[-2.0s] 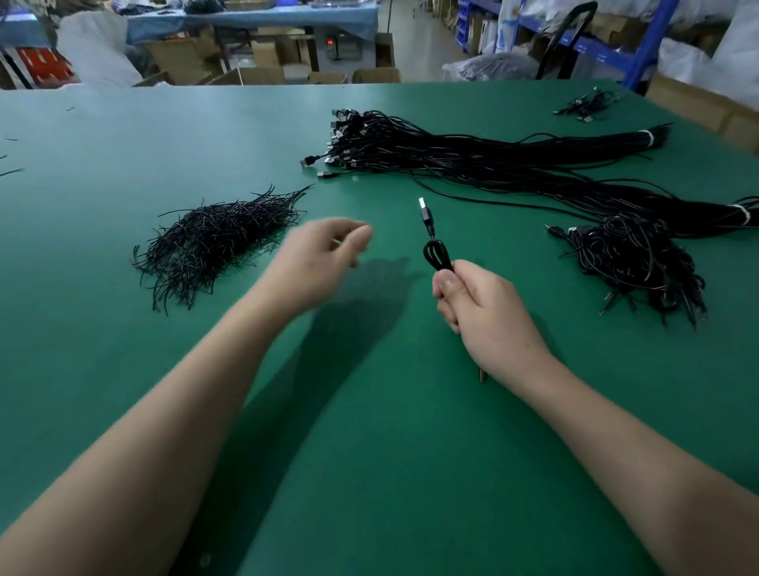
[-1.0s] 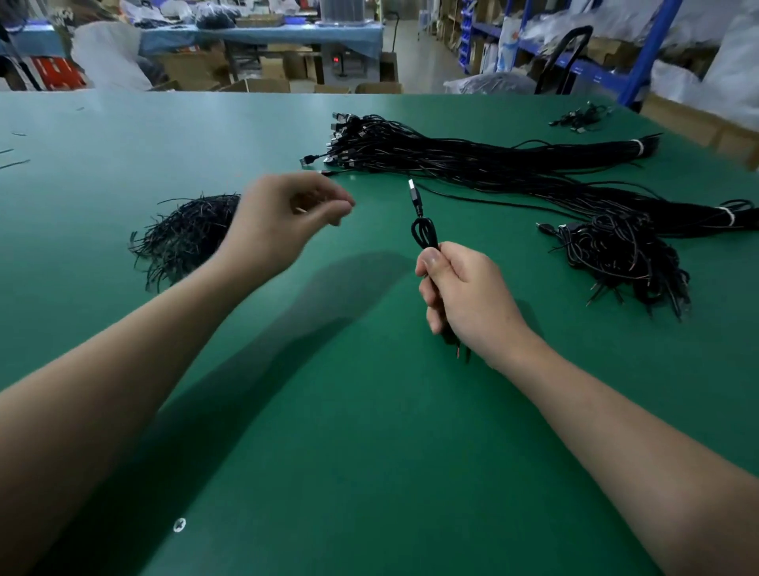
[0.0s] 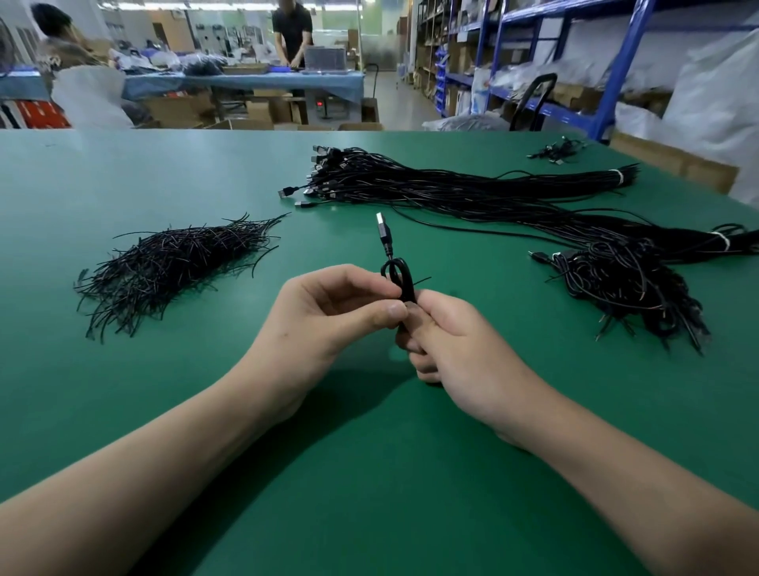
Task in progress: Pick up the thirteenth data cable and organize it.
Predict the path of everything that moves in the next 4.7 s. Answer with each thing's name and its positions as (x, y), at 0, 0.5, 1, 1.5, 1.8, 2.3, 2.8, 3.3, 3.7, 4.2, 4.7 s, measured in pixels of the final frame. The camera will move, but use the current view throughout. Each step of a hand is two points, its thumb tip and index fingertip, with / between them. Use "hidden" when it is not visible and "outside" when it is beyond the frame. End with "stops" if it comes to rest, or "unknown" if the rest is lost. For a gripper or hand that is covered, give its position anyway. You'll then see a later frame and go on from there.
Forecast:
coiled black USB cable: (408, 309) (402, 311) (399, 311) (390, 321) (389, 323) (400, 320) (397, 318) (394, 319) (393, 316) (386, 313) (391, 309)
black twist tie: (412, 289) (403, 308) (407, 311) (411, 307) (405, 324) (401, 310) (405, 299) (405, 299) (407, 301) (397, 294) (389, 304)
left hand: (402, 314)/(399, 298) (396, 316)/(388, 286) (401, 320)/(408, 282) (403, 321)/(397, 283) (406, 321)/(399, 290) (381, 308)/(409, 269) (385, 311)/(402, 268) (398, 318)/(393, 282) (405, 309)/(398, 283) (394, 302)/(398, 276) (390, 301)/(408, 297)
right hand: (401, 304)/(381, 321) (394, 307)/(370, 321) (393, 310)/(369, 322) (383, 314)/(378, 354) (377, 326)/(377, 348) (396, 314)/(383, 341) (391, 313)/(380, 339) (385, 311)/(375, 350) (382, 322)/(370, 345) (385, 322)/(380, 356) (386, 316)/(386, 349)

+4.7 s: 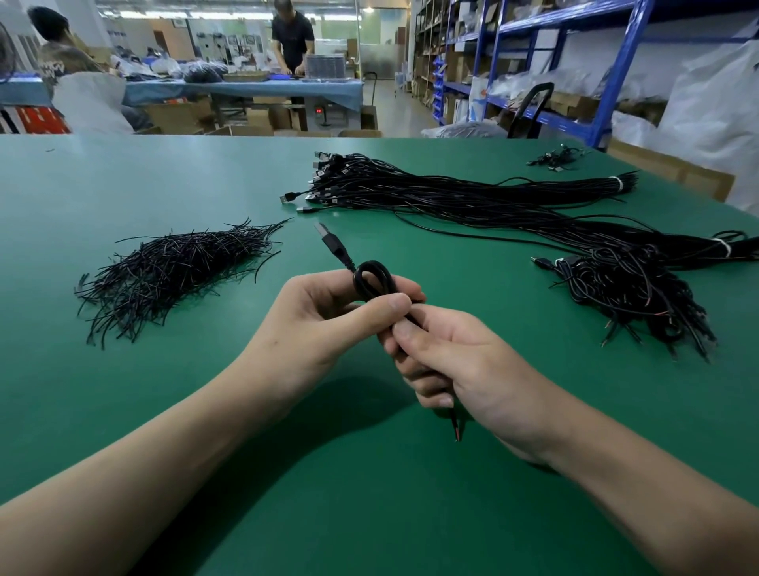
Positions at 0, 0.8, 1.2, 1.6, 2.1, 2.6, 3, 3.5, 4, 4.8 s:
coiled black USB cable: (398, 314) (405, 314) (409, 313) (412, 310) (417, 312) (425, 305) (422, 306) (413, 311) (416, 313) (416, 305)
black twist tie: (396, 309) (393, 306) (397, 310) (404, 305) (405, 312) (409, 312) (411, 304) (405, 310) (408, 313) (408, 304)
left hand: (398, 306)/(415, 301) (396, 310)/(397, 308) (389, 308)/(397, 316) (391, 305)/(391, 321) (395, 316)/(403, 326) (396, 309)/(411, 315) (407, 316)/(416, 310) (401, 318)/(409, 315) (402, 317)/(382, 288) (406, 308)/(395, 295)
right hand: (394, 321)/(394, 355) (405, 309)/(403, 346) (396, 308)/(410, 351) (404, 315)/(399, 340) (407, 318)/(413, 342) (417, 302)/(423, 340) (412, 302)/(414, 315) (413, 310)/(417, 316) (413, 314)/(427, 319) (421, 304)/(433, 317)

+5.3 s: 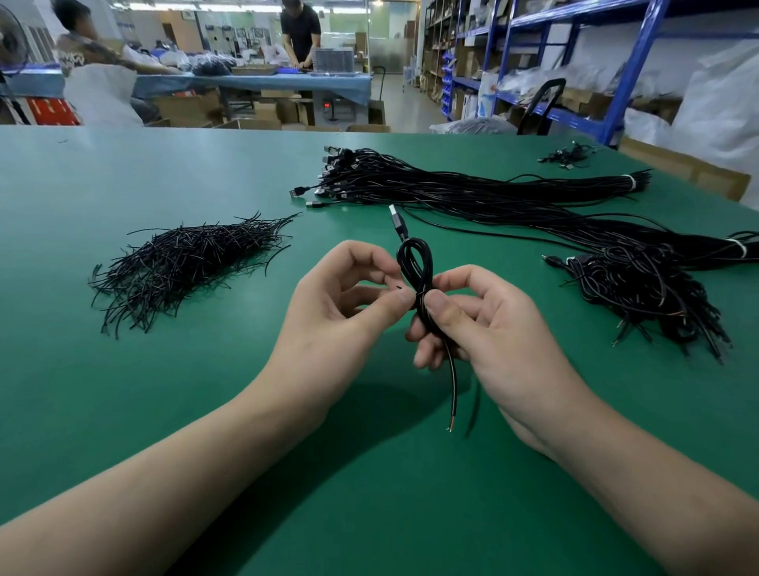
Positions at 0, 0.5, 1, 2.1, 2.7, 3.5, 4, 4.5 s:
coiled black USB cable: (425, 297) (435, 287) (429, 292) (417, 303) (426, 297) (429, 297) (420, 298) (422, 314)
left hand: (411, 294)/(399, 279) (412, 298)/(421, 283) (417, 304)/(412, 291) (415, 305)/(389, 271) (415, 299)/(397, 274) (411, 305)/(415, 301) (410, 291)/(406, 297) (400, 303)/(396, 299)
right hand: (429, 297)/(427, 299) (439, 287)/(447, 292) (425, 294)/(422, 287) (422, 295)/(410, 307) (432, 290)/(422, 306) (431, 301)/(418, 265) (422, 303)/(425, 321) (437, 313)/(406, 295)

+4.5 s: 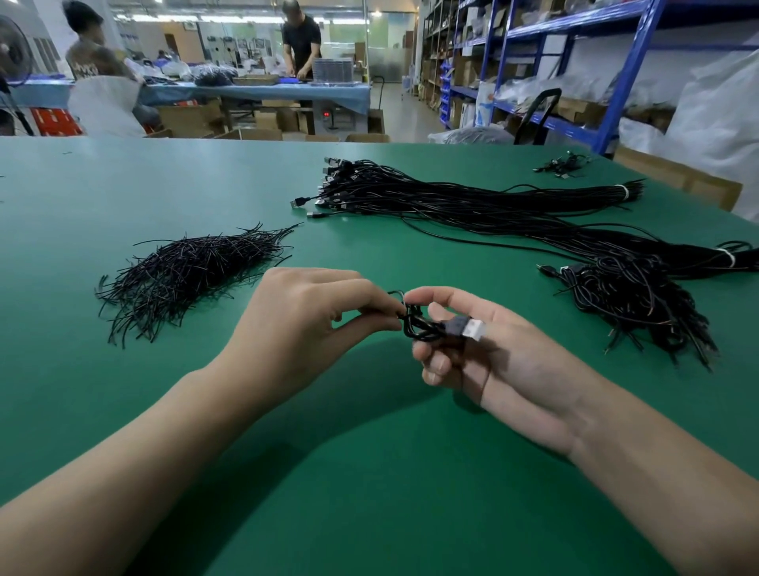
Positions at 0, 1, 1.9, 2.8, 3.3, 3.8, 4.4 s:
coiled black USB cable: (419, 323) (424, 309) (430, 313) (416, 305) (426, 315) (423, 306) (438, 322)
black twist tie: (406, 315) (412, 309) (418, 310) (408, 308) (414, 317) (408, 309) (423, 313)
left hand: (398, 313)/(394, 309) (399, 308)/(399, 308) (404, 303)/(402, 305) (411, 320)/(411, 327) (403, 315)/(400, 310) (398, 314)/(401, 317) (408, 299)/(398, 301)
right hand: (433, 322)/(404, 305) (419, 305)/(422, 318) (417, 299)/(429, 340) (423, 320)/(419, 316) (425, 310)/(416, 339) (445, 317)/(405, 286) (428, 308)/(442, 341)

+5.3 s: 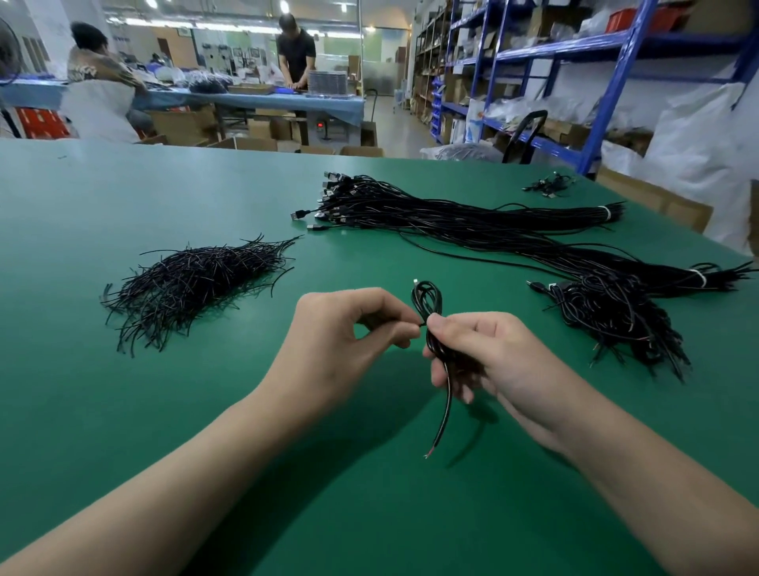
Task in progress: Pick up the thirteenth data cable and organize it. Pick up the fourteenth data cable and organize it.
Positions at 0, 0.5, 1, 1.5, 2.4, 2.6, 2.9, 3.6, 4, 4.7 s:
coiled black USB cable: (434, 327) (600, 277) (650, 278) (605, 274) (533, 304) stops
black USB cable: (477, 259) (477, 259) (477, 259) (477, 259) (477, 259) (477, 259) (481, 261) (471, 248) (458, 197) (401, 127)
left hand: (410, 325)/(413, 328) (418, 330)/(399, 372) (397, 338)/(428, 330) (410, 343)/(430, 334) (427, 329)/(431, 305) (436, 274)/(442, 249) (451, 255)/(445, 250) (453, 239)/(445, 244) (382, 150)/(383, 168) (351, 144)/(372, 145)
right hand: (423, 321)/(422, 360) (579, 268)/(608, 282) (644, 269)/(674, 303) (599, 256)/(610, 276) (533, 249)/(565, 267) (529, 249)/(551, 260) (504, 249)/(528, 255) (510, 249)/(528, 239) (507, 242)/(525, 230) (356, 283)/(339, 308)

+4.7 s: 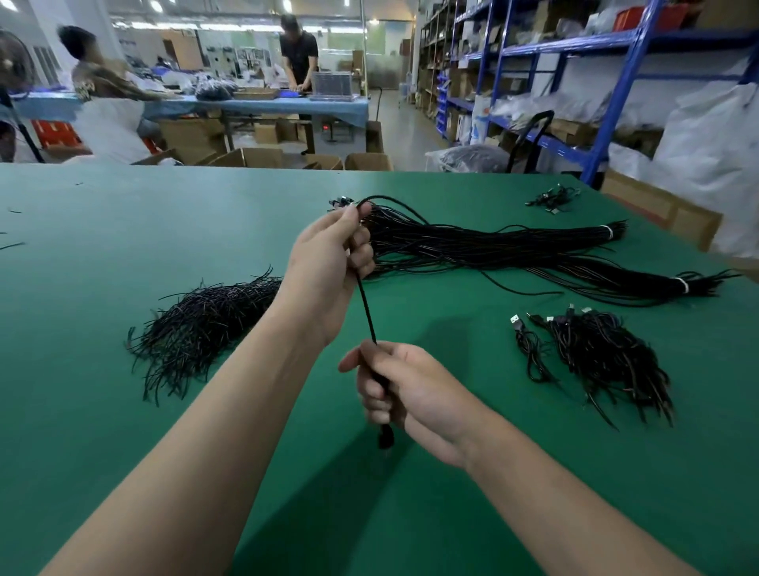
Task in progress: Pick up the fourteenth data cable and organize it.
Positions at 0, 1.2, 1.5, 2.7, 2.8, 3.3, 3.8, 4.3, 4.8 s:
black USB cable: (397, 202) (396, 334) (400, 319) (430, 329) (424, 328) (435, 397) (432, 410) (429, 418) (420, 414)
left hand: (352, 212)/(372, 211) (385, 328)/(381, 331) (385, 320)/(408, 317) (410, 360)/(425, 368) (407, 359)/(416, 368) (425, 394)/(414, 398) (424, 396)/(423, 394) (413, 411)/(408, 411) (423, 413)/(413, 406)
right hand: (359, 343)/(343, 371) (401, 309)/(397, 353) (399, 316)/(379, 351) (418, 280)/(396, 304) (409, 298)/(398, 323) (414, 386)/(413, 430) (417, 420)/(428, 456) (418, 403)/(426, 420) (421, 405)/(425, 418)

